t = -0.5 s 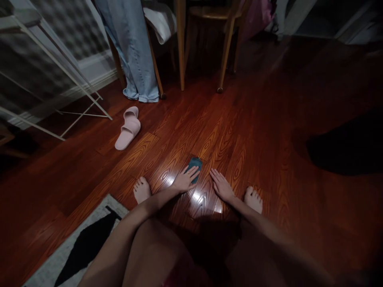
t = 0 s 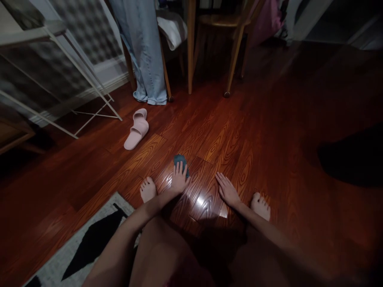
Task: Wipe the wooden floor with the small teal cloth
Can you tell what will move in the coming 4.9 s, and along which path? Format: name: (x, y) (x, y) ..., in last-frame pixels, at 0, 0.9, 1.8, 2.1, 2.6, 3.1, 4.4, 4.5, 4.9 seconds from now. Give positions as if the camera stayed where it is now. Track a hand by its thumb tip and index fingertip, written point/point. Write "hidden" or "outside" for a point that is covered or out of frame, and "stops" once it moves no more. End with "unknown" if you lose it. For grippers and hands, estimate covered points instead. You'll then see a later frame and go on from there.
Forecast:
small teal cloth: (181, 166) (190, 164) (182, 164) (207, 184) (180, 168) (176, 163) (177, 163) (170, 164) (203, 183)
left hand: (189, 177)/(186, 165) (195, 177)/(195, 166) (189, 176)/(186, 164) (205, 202)/(212, 190) (188, 182)/(185, 170) (185, 174)/(181, 164) (183, 174)/(182, 164) (179, 173)/(175, 163) (197, 201)/(206, 189)

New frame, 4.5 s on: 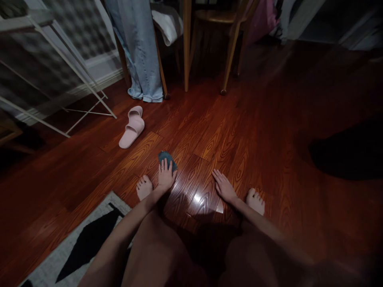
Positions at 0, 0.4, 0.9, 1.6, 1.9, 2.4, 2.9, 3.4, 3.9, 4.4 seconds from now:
small teal cloth: (167, 162) (200, 181) (199, 175) (198, 177) (202, 168) (202, 172) (191, 186) (206, 174) (210, 173) (212, 169)
left hand: (176, 170)/(172, 161) (195, 198)/(203, 186) (184, 180)/(185, 169) stops
right hand: (216, 183)/(212, 171) (217, 183)/(212, 170) (202, 187)/(197, 180) (195, 194)/(195, 183) (202, 180)/(196, 168) (204, 183)/(198, 169) (195, 205)/(183, 193) (202, 187)/(198, 173) (204, 184)/(203, 169) (210, 179)/(205, 165)

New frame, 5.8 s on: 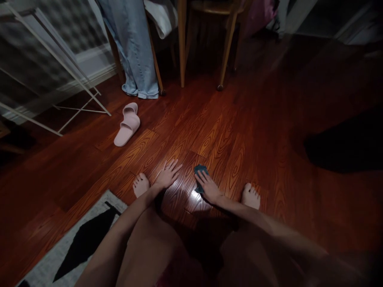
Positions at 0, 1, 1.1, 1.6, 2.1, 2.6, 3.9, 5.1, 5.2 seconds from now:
small teal cloth: (201, 177) (210, 161) (212, 159) (206, 163) (210, 162) (202, 171) (227, 157) (198, 180) (196, 181)
right hand: (201, 190)/(195, 174) (209, 172)/(204, 157) (210, 170)/(206, 156) (203, 175)/(200, 160) (203, 174)/(203, 158) (199, 184)/(196, 167) (220, 165)/(221, 153) (202, 193)/(192, 179) (202, 194)/(189, 183)

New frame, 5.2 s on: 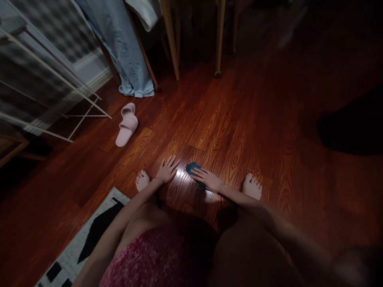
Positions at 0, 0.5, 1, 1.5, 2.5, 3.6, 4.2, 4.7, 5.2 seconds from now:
small teal cloth: (196, 175) (216, 161) (225, 149) (200, 164) (224, 150) (208, 166) (266, 149) (229, 146) (220, 150)
right hand: (203, 187)/(189, 177) (211, 174)/(210, 158) (217, 158)/(217, 144) (205, 175)/(195, 163) (219, 162)/(217, 147) (209, 180)/(202, 165) (255, 154)/(259, 146) (221, 156)/(222, 143) (221, 161)/(215, 148)

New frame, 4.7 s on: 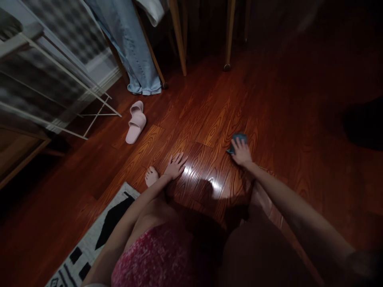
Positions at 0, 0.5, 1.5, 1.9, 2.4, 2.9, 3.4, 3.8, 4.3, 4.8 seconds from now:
small teal cloth: (238, 143) (229, 147) (207, 178) (235, 152) (224, 154) (205, 168) (200, 181) (207, 162) (200, 176) (197, 191)
right hand: (230, 154)/(231, 140) (229, 159)/(223, 145) (218, 191)/(202, 182) (228, 163)/(227, 149) (221, 165)/(217, 151) (209, 181)/(200, 172) (205, 200)/(191, 185) (205, 172)/(198, 160) (203, 187)/(191, 179) (201, 201)/(189, 199)

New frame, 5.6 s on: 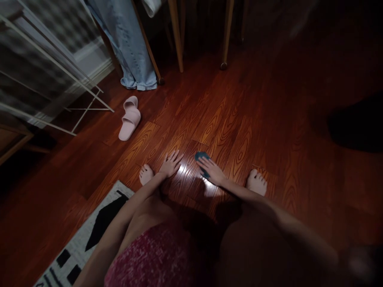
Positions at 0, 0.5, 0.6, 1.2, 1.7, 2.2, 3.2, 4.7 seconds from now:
small teal cloth: (203, 163) (193, 181) (201, 164) (197, 173) (205, 170) (222, 153) (202, 170) (199, 174)
right hand: (202, 173)/(196, 162) (195, 192)/(185, 186) (201, 174)/(195, 165) (199, 184)/(189, 176) (205, 181)/(197, 169) (215, 160)/(215, 148) (203, 181)/(195, 170) (201, 186)/(192, 176)

